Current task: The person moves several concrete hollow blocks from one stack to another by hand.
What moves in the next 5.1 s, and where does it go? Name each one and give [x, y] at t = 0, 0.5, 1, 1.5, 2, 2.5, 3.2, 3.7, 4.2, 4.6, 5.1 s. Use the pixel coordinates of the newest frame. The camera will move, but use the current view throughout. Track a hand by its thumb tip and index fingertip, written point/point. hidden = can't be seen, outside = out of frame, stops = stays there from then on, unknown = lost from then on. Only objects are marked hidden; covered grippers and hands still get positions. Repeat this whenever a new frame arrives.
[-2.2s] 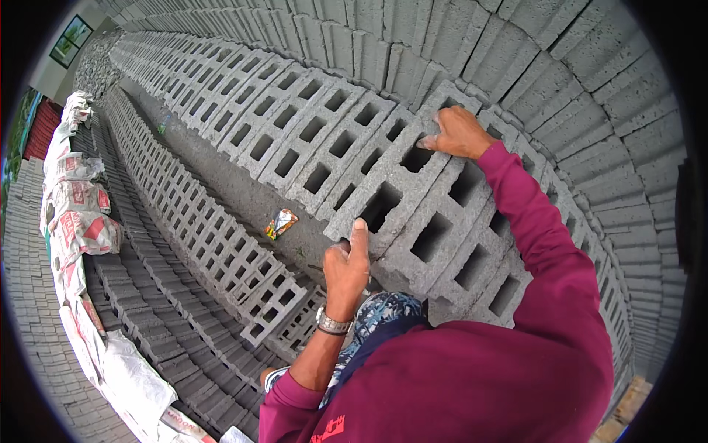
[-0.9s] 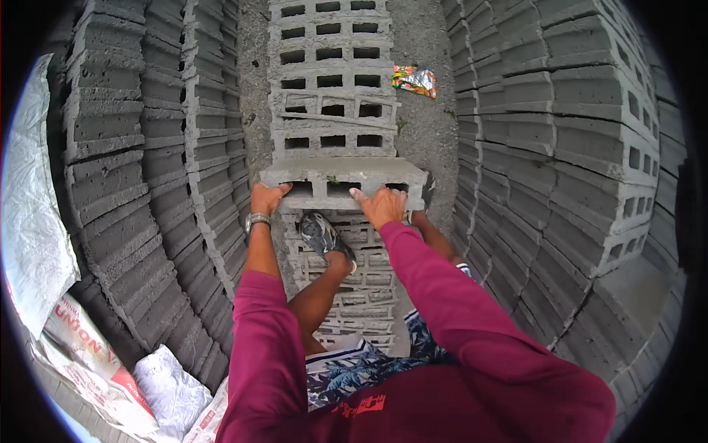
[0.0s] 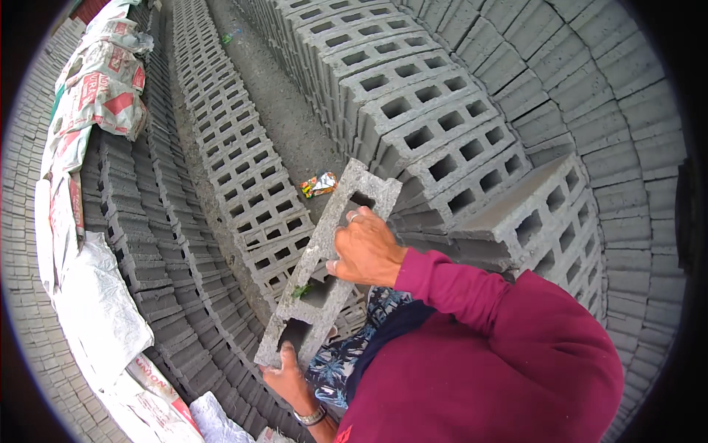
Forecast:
concrete hollow block with green weed: [326, 266] [537, 160] [539, 170] [527, 170] [527, 169] [514, 172] stops
left hand: [287, 348]/[276, 346] [446, 209]/[419, 248] [482, 203]/[448, 233] [437, 153]/[435, 175] [394, 161]/[405, 162] [257, 353]/[262, 354] [306, 365]/[308, 364] [324, 383]/[326, 381] [373, 410]/[373, 406] [414, 415]/[412, 413] [374, 415]/[375, 412]
right hand: [333, 266]/[353, 250] [527, 151]/[542, 151] [529, 164]/[545, 164] [527, 145]/[541, 136] [530, 153]/[545, 149] [534, 149]/[542, 146] [536, 136]/[546, 126] [536, 131]/[542, 119] [524, 102]/[527, 95] [519, 93]/[516, 88] [516, 101]/[523, 92]

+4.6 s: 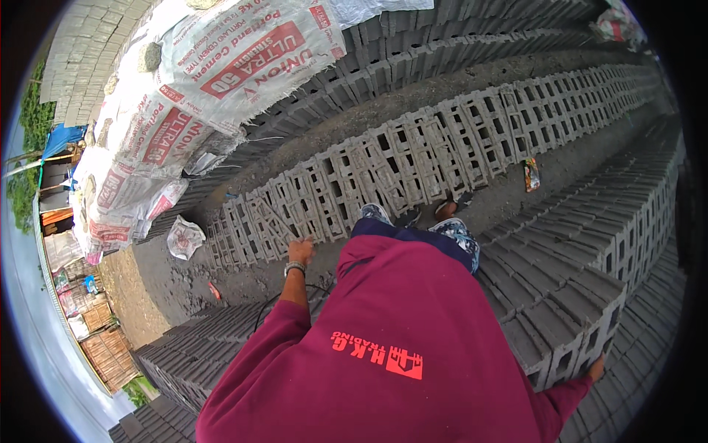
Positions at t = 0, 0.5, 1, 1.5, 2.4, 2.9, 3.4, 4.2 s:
left hand: [307, 242]/[309, 239] [327, 191]/[325, 193] [324, 193]/[323, 194] [327, 225]/[327, 226] [329, 283]/[334, 286] [297, 263]/[300, 265] [284, 243]/[287, 244] [255, 202]/[258, 205]
right hand: [602, 350]/[600, 350] [599, 347]/[596, 356] [618, 341]/[618, 350] [631, 208]/[632, 215] [496, 188]/[498, 192] [460, 221]/[461, 224] [462, 256]/[463, 259] [443, 305]/[444, 299]

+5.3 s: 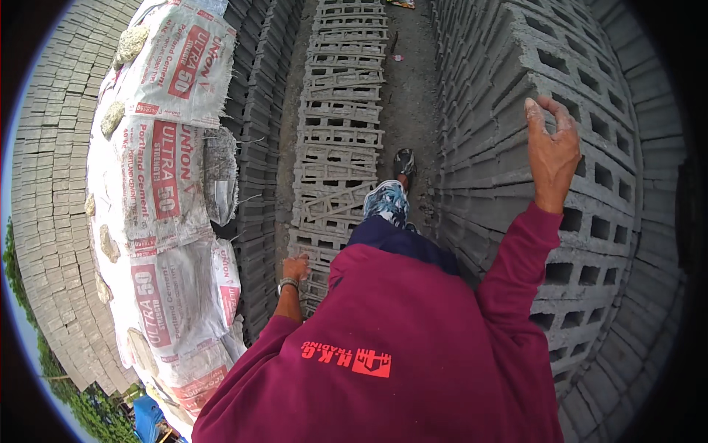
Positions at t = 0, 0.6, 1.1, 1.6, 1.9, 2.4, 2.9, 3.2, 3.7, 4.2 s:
bunch of thin ladder-shaped spacer frames: [324, 304] [324, 304] [324, 304] [324, 304] [324, 304] [324, 304] [324, 304] [324, 304] [310, 319] [313, 317]
left hand: [306, 254]/[308, 255] [303, 261]/[304, 263] [294, 325]/[297, 327] [271, 336]/[274, 334] [266, 369]/[269, 370] [277, 365]/[277, 362] [307, 313]/[306, 311] [304, 316]/[303, 315] [314, 326]/[313, 324] [316, 315]/[308, 309]
right hand: [529, 105]/[543, 100] [525, 124]/[546, 111] [525, 117]/[553, 104] [428, 257]/[455, 236] [356, 331]/[365, 323] [381, 314]/[386, 311] [344, 325]/[346, 321] [327, 339]/[330, 335] [334, 329]/[338, 325] [335, 328]/[338, 324]

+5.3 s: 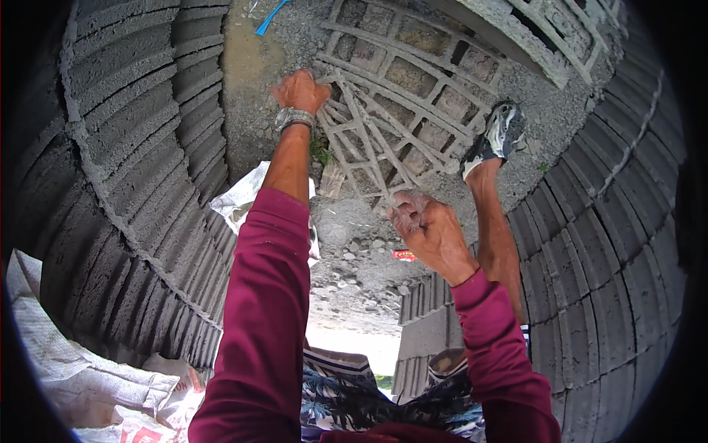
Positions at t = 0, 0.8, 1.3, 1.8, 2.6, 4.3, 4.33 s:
bunch of thin ladder-shaped spacer frames: [371, 135] [459, 249] [202, 26] [209, 57] [232, 50] hidden hidden
second bunch of thin ladder-shaped spacer frames: [412, 64] [412, 64] [414, 79] [399, 78] [529, 129] hidden hidden
left hand: [322, 90]/[309, 81] [376, 327]/[367, 316] [243, 149]/[236, 141] [242, 147]/[237, 147] [277, 138]/[261, 149] [129, 215]/[142, 223] [118, 230]/[131, 239]
right hand: [398, 216]/[404, 201] [492, 139]/[483, 138] [342, 66]/[355, 63] [316, 64]/[334, 71] [562, 158]/[547, 175] unknown

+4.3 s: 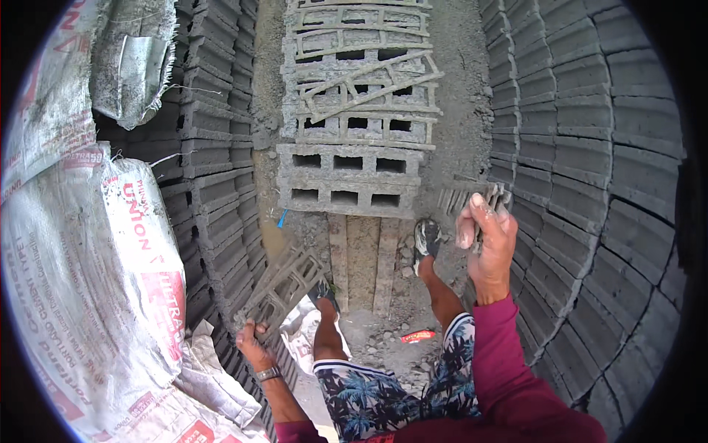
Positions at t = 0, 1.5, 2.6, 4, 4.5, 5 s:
bunch of thin ladder-shaped spacer frames: [282, 290] [295, 335] [284, 339] [302, 412] [320, 327] [303, 420]
second bunch of thin ladder-shaped spacer frames: [473, 200] [473, 92] [305, 314] [574, 91] [340, 304] [603, 45]
left hand: [249, 320]/[255, 323] [282, 364]/[285, 363] [279, 347]/[282, 344] [283, 425]/[286, 424] [305, 339]/[309, 336] [290, 421]/[292, 421]
right hand: [472, 201]/[463, 212] [454, 90]/[455, 96] [358, 349]/[365, 321] [620, 101]/[621, 99] [378, 349]/[401, 320] [628, 83]/[626, 79]

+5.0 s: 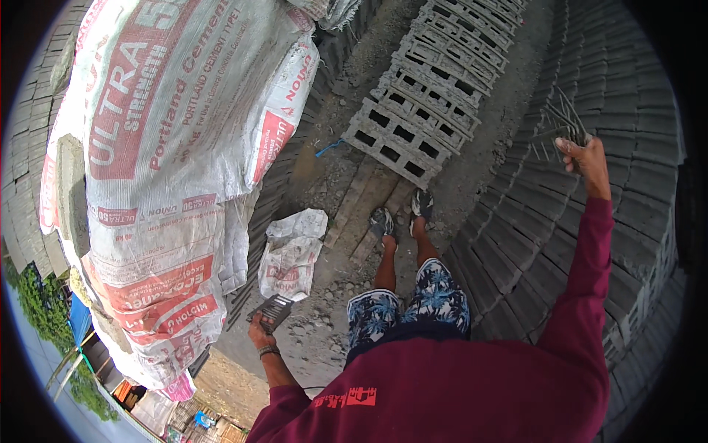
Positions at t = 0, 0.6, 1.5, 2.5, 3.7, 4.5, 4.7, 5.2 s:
bunch of thin ladder-shaped spacer frames: [272, 312] [352, 229] [494, 216] [421, 325] [346, 418] outside outside outside
second bunch of thin ladder-shaped spacer frames: [562, 128] [408, 189] [504, 219] [419, 339] [350, 420] outside outside outside
left hand: [260, 309]/[262, 310] [348, 228]/[349, 230] [480, 228]/[477, 229] [446, 409]/[449, 400] outside/[388, 434] outside outside outside
right hand: [559, 141]/[564, 142] [404, 251]/[418, 243] [463, 236]/[466, 216] [412, 264]/[404, 261] [327, 402]/[324, 399] outside outside outside

